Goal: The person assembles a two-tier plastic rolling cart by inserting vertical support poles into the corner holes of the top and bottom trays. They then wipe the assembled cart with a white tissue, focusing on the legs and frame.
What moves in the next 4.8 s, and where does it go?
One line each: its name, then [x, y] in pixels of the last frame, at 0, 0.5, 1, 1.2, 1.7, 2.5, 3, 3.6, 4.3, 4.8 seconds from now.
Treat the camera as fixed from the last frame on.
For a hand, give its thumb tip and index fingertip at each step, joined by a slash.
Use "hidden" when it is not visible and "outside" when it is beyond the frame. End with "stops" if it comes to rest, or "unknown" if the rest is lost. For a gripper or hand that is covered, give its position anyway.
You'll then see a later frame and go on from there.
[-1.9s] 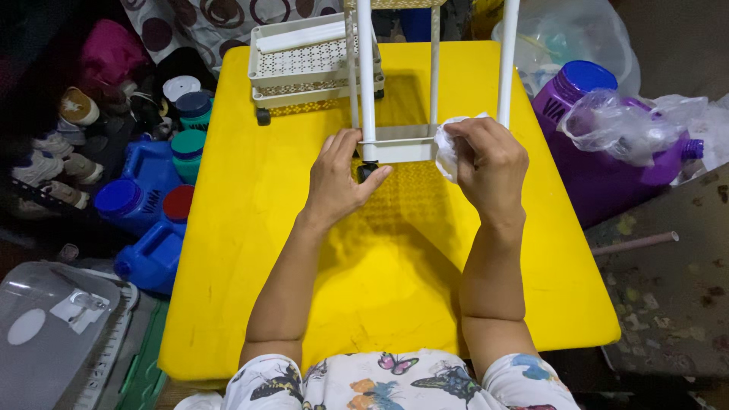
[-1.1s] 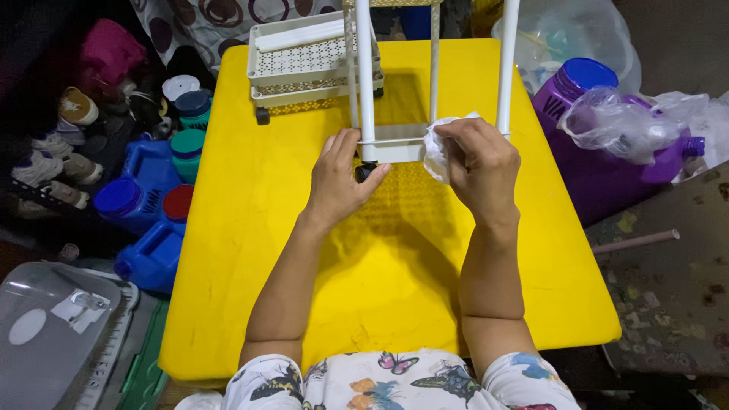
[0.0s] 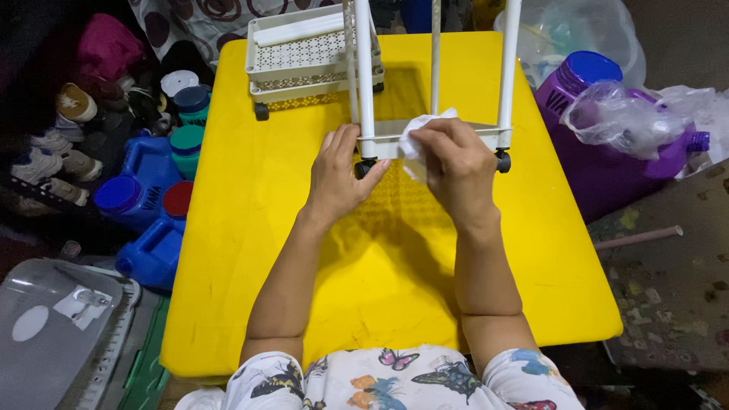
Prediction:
two-tier plastic rolling cart: [433, 87] [434, 87] [438, 93] [441, 95] [449, 82] [460, 69] [429, 70] [425, 74] [429, 75] [434, 75]
white tissue: [416, 146] [472, 145] [512, 140] [504, 151] [491, 161] [381, 170] [381, 163] [420, 180] [416, 190] [415, 189]
white plastic support pole: [509, 55] [509, 55] [520, 50] [526, 49] [542, 63] [400, 99] [343, 108] [343, 108] [342, 112] [339, 105]
left hand: [387, 162]/[363, 133] [386, 162]/[364, 133] [389, 166]/[369, 142] [386, 176]/[368, 151] [370, 153]/[353, 114] [368, 176]/[368, 148] [352, 166]/[347, 152] [346, 159]/[340, 145] [346, 87]/[347, 70] [335, 57]/[350, 55]
right hand: [426, 142]/[418, 133] [480, 135]/[477, 123] [536, 114]/[534, 92] [512, 118]/[511, 98] [489, 138]/[502, 108] [381, 149]/[387, 130] [389, 149]/[379, 124] [399, 146]/[402, 141] [398, 166]/[397, 161] [395, 166]/[396, 160]

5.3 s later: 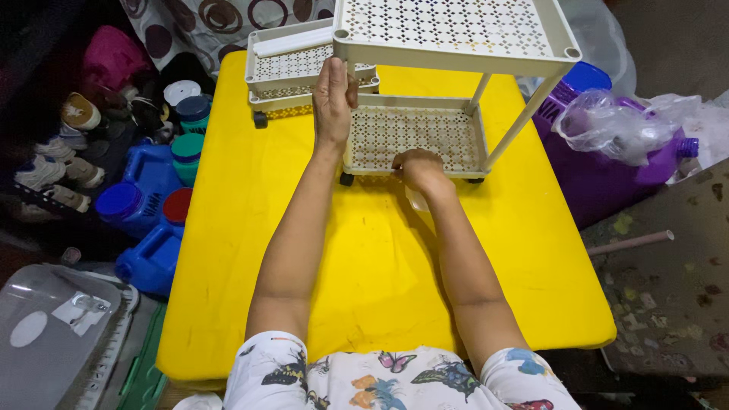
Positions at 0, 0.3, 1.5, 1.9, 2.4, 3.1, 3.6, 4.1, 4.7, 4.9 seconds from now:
white plastic support pole: [343, 112] [343, 114] [347, 112] [343, 113] [343, 124] [344, 123] [342, 124] [311, 160] [316, 187] [306, 172]
left hand: [336, 61]/[352, 78] [348, 83]/[349, 63] [358, 147]/[351, 132] [349, 156]/[349, 143] [354, 161]/[351, 151] [339, 62]/[352, 62] [341, 65]/[351, 74] [321, 115]/[316, 103] [321, 193]/[302, 167] [308, 174]/[294, 155]

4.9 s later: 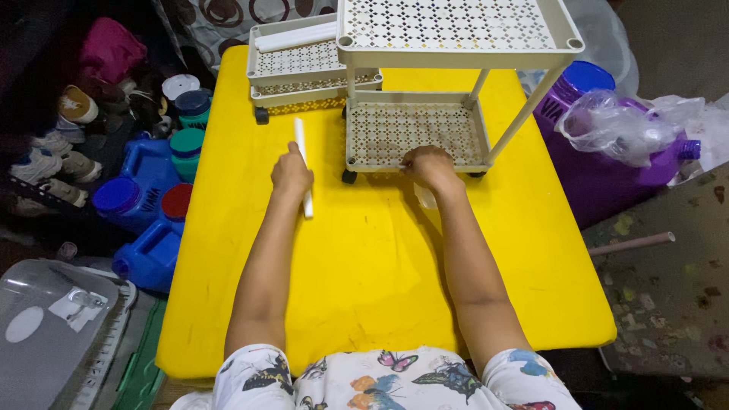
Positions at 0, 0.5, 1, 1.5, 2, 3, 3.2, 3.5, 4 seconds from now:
two-tier plastic rolling cart: [434, 82] [434, 82] [435, 81] [439, 86] [503, 90] [459, 89] stops
white tissue: [425, 195] [424, 196] [442, 175] [509, 154] [540, 172] [416, 176] [414, 181] [408, 180] [406, 183]
white plastic support pole: [304, 169] [280, 153] stops
left hand: [306, 171]/[293, 152] [291, 158]/[277, 146] [367, 166]/[359, 151] [365, 169]/[361, 166] [383, 170]/[380, 156] [392, 177]/[392, 165] [387, 177]/[388, 163] [391, 178]/[389, 169] [393, 181]/[389, 168]
right hand: [403, 171]/[404, 162] [403, 171]/[404, 163] [438, 138]/[430, 130] [529, 107]/[536, 104] [566, 124]/[570, 123] [411, 131]/[412, 115] [405, 139]/[408, 118] [399, 138]/[402, 124] [395, 138]/[399, 126]

